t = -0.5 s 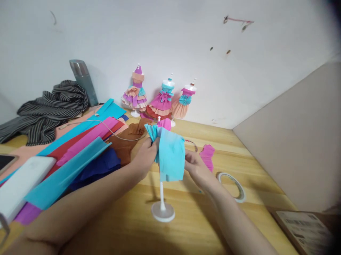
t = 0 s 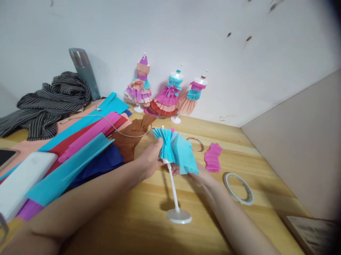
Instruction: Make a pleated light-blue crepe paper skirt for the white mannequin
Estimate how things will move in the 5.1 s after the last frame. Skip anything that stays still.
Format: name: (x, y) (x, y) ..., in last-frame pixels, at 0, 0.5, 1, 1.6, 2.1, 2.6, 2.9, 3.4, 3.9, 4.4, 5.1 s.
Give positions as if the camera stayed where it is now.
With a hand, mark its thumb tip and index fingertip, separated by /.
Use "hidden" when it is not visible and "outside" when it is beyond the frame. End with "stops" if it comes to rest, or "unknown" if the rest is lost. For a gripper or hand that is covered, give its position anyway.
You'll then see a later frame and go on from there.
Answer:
white mannequin on a stand: (169, 166) (178, 158) (176, 157) (174, 170) (175, 167) (176, 164) (177, 190) (172, 183) (170, 184) (169, 193) (176, 187)
light-blue crepe paper skirt: (176, 149) (177, 143) (173, 143) (174, 152) (181, 165) (189, 181) (171, 168) (165, 163) (164, 165) (165, 176) (169, 175)
left hand: (162, 137)/(170, 146) (160, 145)/(161, 146) (164, 144)/(162, 146) (169, 149)/(164, 153) unknown
right hand: (172, 163)/(174, 166) (183, 159)/(177, 161) (181, 160)/(175, 163) (178, 170)/(176, 174) unknown

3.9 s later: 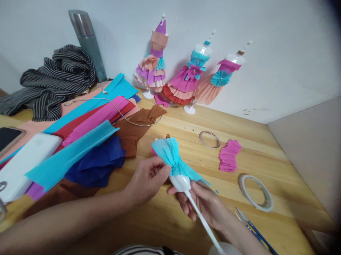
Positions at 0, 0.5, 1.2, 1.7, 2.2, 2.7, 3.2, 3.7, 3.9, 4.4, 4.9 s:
white mannequin on a stand: (181, 182) (177, 189) (186, 184) (185, 184) (184, 183) (182, 182) (219, 199) stops
light-blue crepe paper skirt: (175, 160) (175, 172) (179, 171) (175, 168) (172, 167) (170, 167) (168, 165) (167, 164) stops
left hand: (172, 166)/(167, 177) (163, 156)/(163, 163) (166, 178)/(165, 175) (167, 172)/(165, 171) (163, 170)/(162, 170) (161, 168)/(161, 169) (156, 166)/(158, 167) (159, 167)/(160, 167) (155, 163)/(152, 158) (153, 163)/(146, 159) (153, 165)/(147, 166)
right hand: (189, 180)/(172, 193) (178, 203)/(180, 199) (202, 186)/(199, 181) (180, 181)/(176, 177) (179, 181)/(175, 177) (176, 178)/(173, 178) (176, 178)/(173, 180) (174, 175)/(173, 179) stops

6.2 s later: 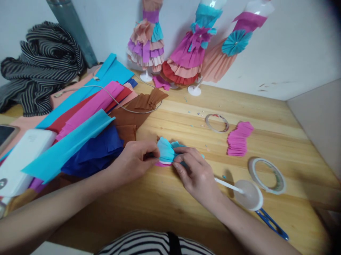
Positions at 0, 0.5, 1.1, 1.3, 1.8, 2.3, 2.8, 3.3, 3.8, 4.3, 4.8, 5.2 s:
left hand: (156, 158)/(157, 162) (154, 153)/(158, 160) (158, 152)/(160, 158) (157, 152)/(159, 159) (156, 150)/(159, 154) (156, 151)/(159, 156) (156, 152)/(158, 153) (156, 148)/(162, 152) (154, 149)/(160, 151) (156, 148)/(162, 150) stops
right hand: (176, 162)/(175, 165) (175, 164)/(176, 164) (177, 165)/(179, 169) (177, 164)/(179, 169) (177, 162)/(174, 157) (177, 163)/(173, 159) (176, 163)/(174, 161) (178, 163)/(178, 164) (177, 163)/(176, 162) (177, 161)/(176, 163) (176, 163)/(176, 160) (179, 160)/(178, 164)

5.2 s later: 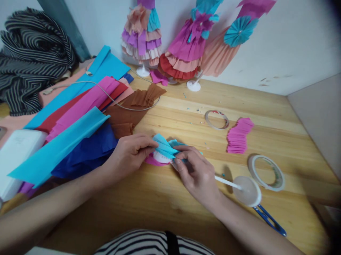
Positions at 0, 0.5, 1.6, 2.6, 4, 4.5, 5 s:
white mannequin on a stand: (224, 181) (224, 181) (180, 165) (245, 190) stops
light-blue crepe paper skirt: (167, 148) (167, 148) (176, 149) (173, 154) stops
left hand: (154, 149)/(160, 150) (156, 149)/(161, 151) (165, 141)/(170, 139) (157, 157)/(163, 157) (156, 157)/(161, 154) (156, 158)/(162, 159) (153, 159)/(161, 161)
right hand: (178, 159)/(176, 164) (177, 160)/(176, 163) (183, 158)/(182, 161) (179, 170)/(178, 164) (192, 176)/(189, 158) (184, 172)/(183, 167) (183, 171)/(182, 167)

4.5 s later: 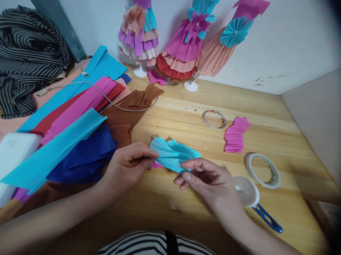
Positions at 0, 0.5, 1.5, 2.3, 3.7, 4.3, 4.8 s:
left hand: (155, 160)/(161, 160) (151, 161)/(160, 163) (151, 166)/(154, 168) (151, 163)/(156, 164) (155, 171)/(160, 170) (154, 171)/(162, 171) (152, 167)/(160, 168)
right hand: (183, 173)/(182, 168) (182, 172)/(181, 168) (185, 174)/(191, 185) (186, 172)/(190, 181) (188, 178)/(191, 186) stops

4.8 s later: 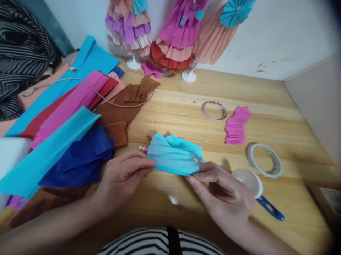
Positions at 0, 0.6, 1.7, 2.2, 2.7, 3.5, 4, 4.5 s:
left hand: (150, 166)/(158, 167) (148, 167)/(155, 173) (149, 165)/(157, 166) (148, 166)/(154, 168) (153, 169)/(154, 169) (155, 170)/(157, 177) (153, 166)/(160, 167) (153, 167)/(156, 170)
right hand: (190, 176)/(192, 183) (192, 174)/(189, 175) (190, 175)/(193, 178) (189, 173)/(188, 174) (189, 173)/(195, 183) (188, 174)/(191, 174) (189, 174)/(189, 178) (190, 171)/(192, 178)

